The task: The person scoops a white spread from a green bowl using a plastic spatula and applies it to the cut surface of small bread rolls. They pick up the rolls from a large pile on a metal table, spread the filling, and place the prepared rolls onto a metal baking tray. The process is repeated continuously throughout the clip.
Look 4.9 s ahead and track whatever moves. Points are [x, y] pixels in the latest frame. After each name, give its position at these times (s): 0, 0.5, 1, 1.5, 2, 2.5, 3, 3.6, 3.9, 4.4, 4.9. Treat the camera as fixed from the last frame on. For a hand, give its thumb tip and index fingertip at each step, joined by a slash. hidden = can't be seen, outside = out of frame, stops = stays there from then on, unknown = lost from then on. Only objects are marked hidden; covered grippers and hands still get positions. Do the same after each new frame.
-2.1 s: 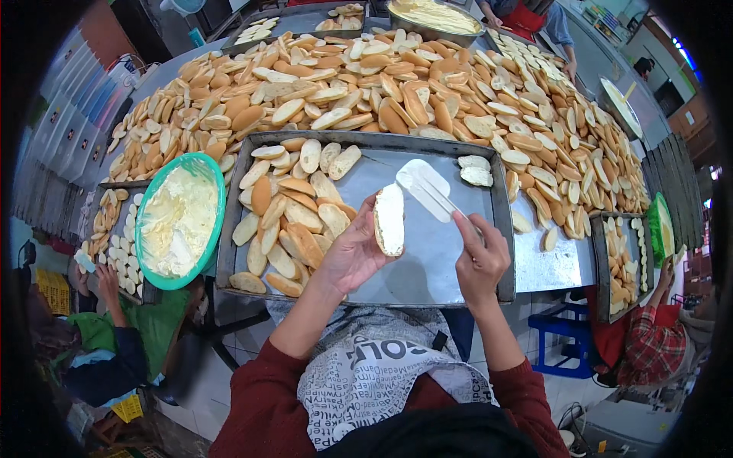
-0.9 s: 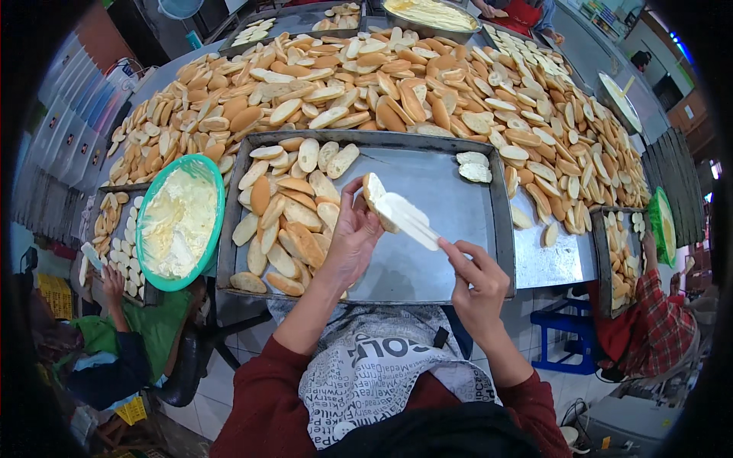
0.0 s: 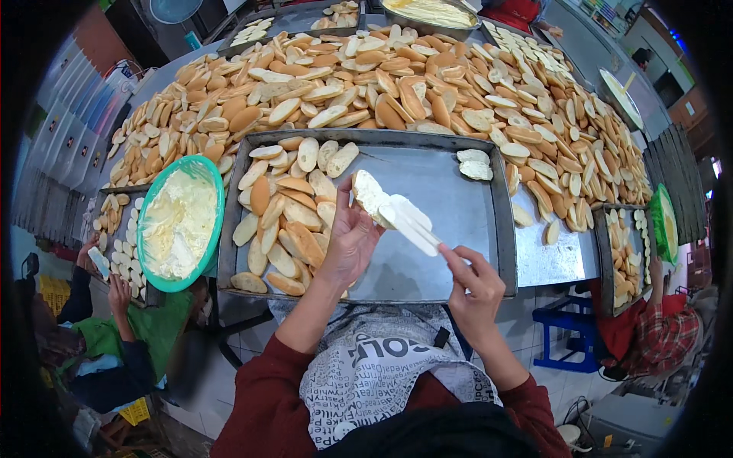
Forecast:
white plastic spatula: [415, 227] [495, 224] [519, 236] [521, 238] [508, 225] [323, 155] [195, 240] [202, 238] [198, 211] [248, 178] [312, 212]
oval bread roll half: [371, 197] [410, 193] [453, 194] [472, 188] stops
oval bread roll half: [342, 159] [342, 159] [342, 159] [342, 159] [342, 159] [329, 197] [315, 243] [287, 241] [278, 242] [232, 236] [272, 214]
left hand: [368, 211]/[351, 175] [396, 196]/[394, 174] [446, 204]/[440, 184] [457, 198]/[454, 178] [404, 174]/[397, 162] [361, 171]/[349, 162] [302, 227]/[314, 215] [286, 240]/[296, 226] [279, 242]/[286, 228] [238, 244]/[245, 227] [279, 226]/[283, 205]
right hand: [460, 276]/[447, 249] [511, 269]/[515, 252] [528, 278]/[534, 262] [528, 278]/[534, 262] [519, 269]/[522, 253] [373, 192]/[358, 167] [226, 210]/[208, 215] [219, 214]/[216, 218] [223, 198]/[218, 199] [284, 195]/[276, 185] [362, 238]/[337, 223]

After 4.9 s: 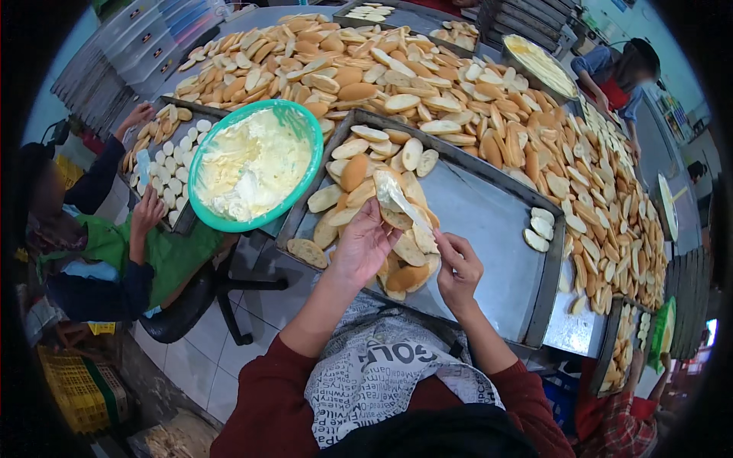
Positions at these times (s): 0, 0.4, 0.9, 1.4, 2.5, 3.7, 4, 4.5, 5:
white plastic spatula: [410, 211] [458, 230] [468, 253] [484, 215] [577, 287] [548, 256] [525, 247] [516, 246] [503, 246]
oval bread roll half: [391, 199] [404, 196] [434, 204] [471, 244] [531, 252] stops
short oval bread roll half: [427, 163] [427, 163] [427, 163] [427, 163] [427, 163] [467, 211] [478, 227] [477, 239] [501, 245]
left hand: [378, 212]/[385, 193] [387, 204]/[390, 186] [417, 208]/[413, 190] [453, 240]/[454, 220] [515, 256]/[518, 237] [458, 177]/[453, 172] [477, 217]/[472, 214] [460, 224]/[474, 228] [475, 229]/[485, 230]
right hand: [443, 252]/[435, 232] [494, 278]/[489, 252] [504, 302]/[497, 276] [504, 265]/[503, 242] [561, 323]/[570, 313] [537, 298]/[540, 283] [518, 294]/[519, 278] [512, 293]/[509, 277] [504, 291]/[509, 275]

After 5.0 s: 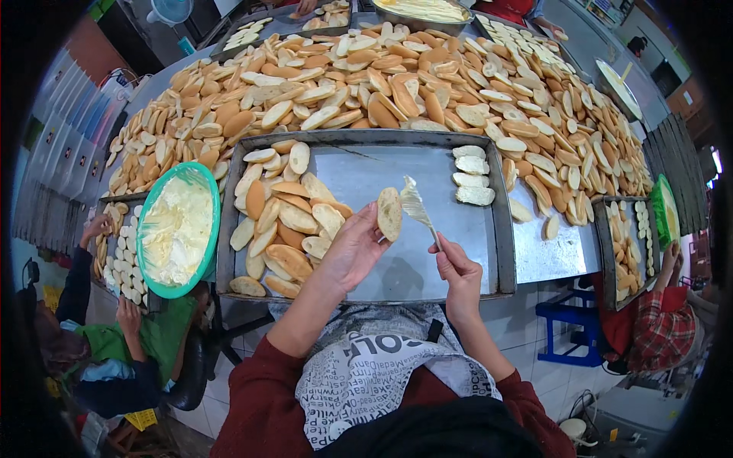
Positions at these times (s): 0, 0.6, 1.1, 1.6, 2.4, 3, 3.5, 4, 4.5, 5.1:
white plastic spatula: [417, 207] [407, 233] [419, 240] [435, 183] [518, 221] [493, 210] [451, 204] [429, 204] [418, 206] [393, 202]
short oval bread roll half: [389, 214] [364, 204] [368, 207] [395, 221] [479, 219] [480, 212] stops
long bread roll half: [330, 219] [330, 219] [330, 219] [330, 219] [330, 219] [339, 212] [346, 207] [380, 211] [376, 211] [384, 216]
left hand: [371, 205]/[389, 200] [350, 201]/[364, 192] [353, 204]/[361, 187] [379, 217]/[387, 197] [466, 228]/[464, 210] [348, 215]/[353, 201] [339, 210]/[332, 203] [370, 197]/[384, 193] [356, 202]/[383, 196] [362, 206]/[378, 201]
right hand: [437, 254]/[437, 234] [450, 270]/[439, 252] [465, 282]/[452, 260] [467, 233]/[461, 208] [517, 265]/[526, 250] [498, 257]/[503, 241] [463, 255]/[463, 237] [446, 255]/[434, 240] [438, 255]/[428, 243] [418, 242]/[416, 224]

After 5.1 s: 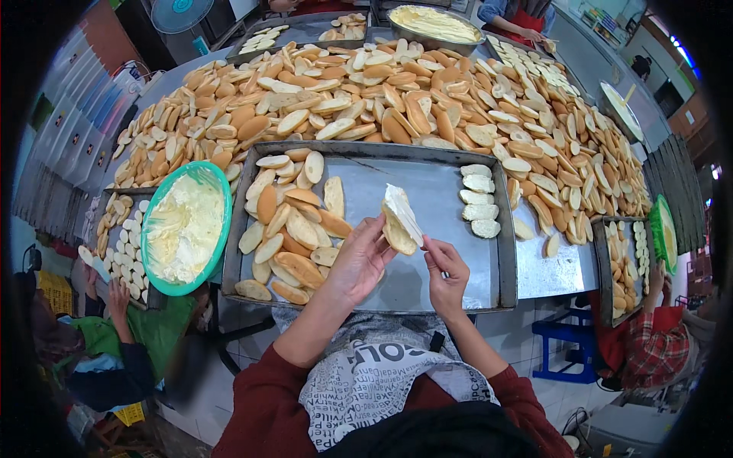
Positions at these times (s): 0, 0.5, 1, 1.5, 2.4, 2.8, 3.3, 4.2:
white plastic spatula: [404, 215] [417, 232] [416, 244] [414, 191] [404, 212] [398, 245] [407, 249] [416, 219]
long bread roll half: [396, 228] [374, 209] [368, 213] [386, 225] [371, 212] [372, 205] [370, 205] [385, 213]
left hand: [375, 217]/[390, 214] [353, 212]/[362, 208] [354, 215]/[352, 218] [369, 223]/[368, 225] [359, 215]/[357, 217] [357, 213]/[356, 215] [358, 210]/[355, 212] [373, 217]/[372, 220]
right hand: [425, 255]/[425, 237] [456, 270]/[448, 250] [461, 288]/[447, 265] [445, 242]/[437, 217] [443, 261]/[435, 235] [446, 290]/[433, 267] [452, 283]/[442, 264] [460, 268]/[442, 242]

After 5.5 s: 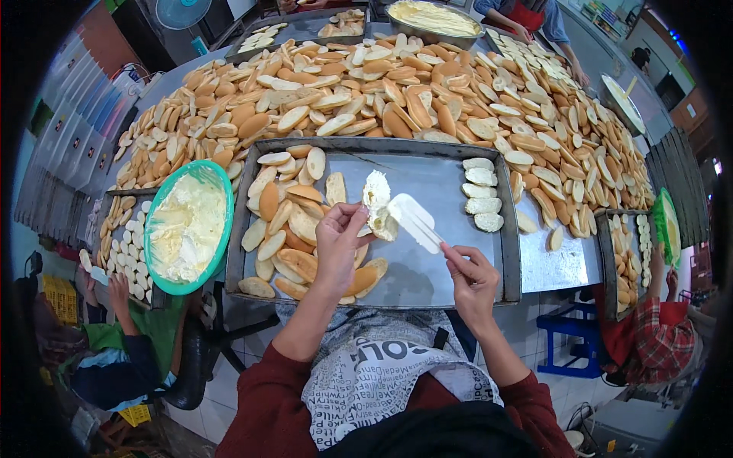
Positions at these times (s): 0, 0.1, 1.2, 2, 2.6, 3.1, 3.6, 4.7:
white plastic spatula: [416, 223] [419, 216] [438, 250] [521, 241] [515, 237] [512, 233] [469, 216] [193, 222]
long bread roll half: [379, 205] [383, 207] [400, 211] [464, 259] [472, 249] [480, 236] stops
left hand: [364, 210]/[366, 212] [371, 210]/[370, 214] [386, 212]/[386, 213] [435, 260]/[436, 244] [448, 258]/[449, 238] [454, 238]/[461, 218] [361, 245]/[357, 226] [285, 261]/[305, 248]
right hand: [450, 262]/[446, 244] [453, 258]/[449, 237] [475, 286]/[469, 267] [535, 280]/[535, 266] [529, 279]/[529, 264] [528, 275]/[527, 260] [493, 257]/[488, 245] [223, 209]/[209, 209]

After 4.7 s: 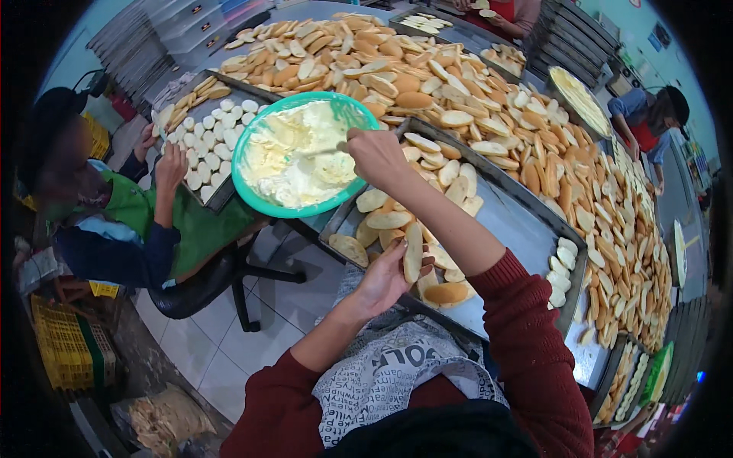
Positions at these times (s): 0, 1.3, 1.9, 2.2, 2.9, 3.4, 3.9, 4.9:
white plastic spatula: [321, 151] [321, 184] [386, 185] [411, 209] [434, 232] [451, 227] [506, 222] [594, 315]
oval bread roll half: [412, 252] [331, 244] [350, 215] [394, 207] [400, 201] [428, 223] [448, 239] [533, 321]
left hand: [402, 241]/[422, 240] [316, 243]/[325, 235] [334, 216]/[348, 202] [377, 205]/[389, 194] [391, 203]/[392, 184] [419, 219]/[415, 199] [439, 235]/[442, 210] [520, 322]/[530, 305]
right hand: [361, 158]/[345, 149] [354, 175]/[340, 172] [425, 212]/[413, 194] [450, 241]/[439, 220] [489, 279]/[472, 249] [478, 272]/[473, 246] [513, 268]/[520, 246] [574, 346]/[588, 335]

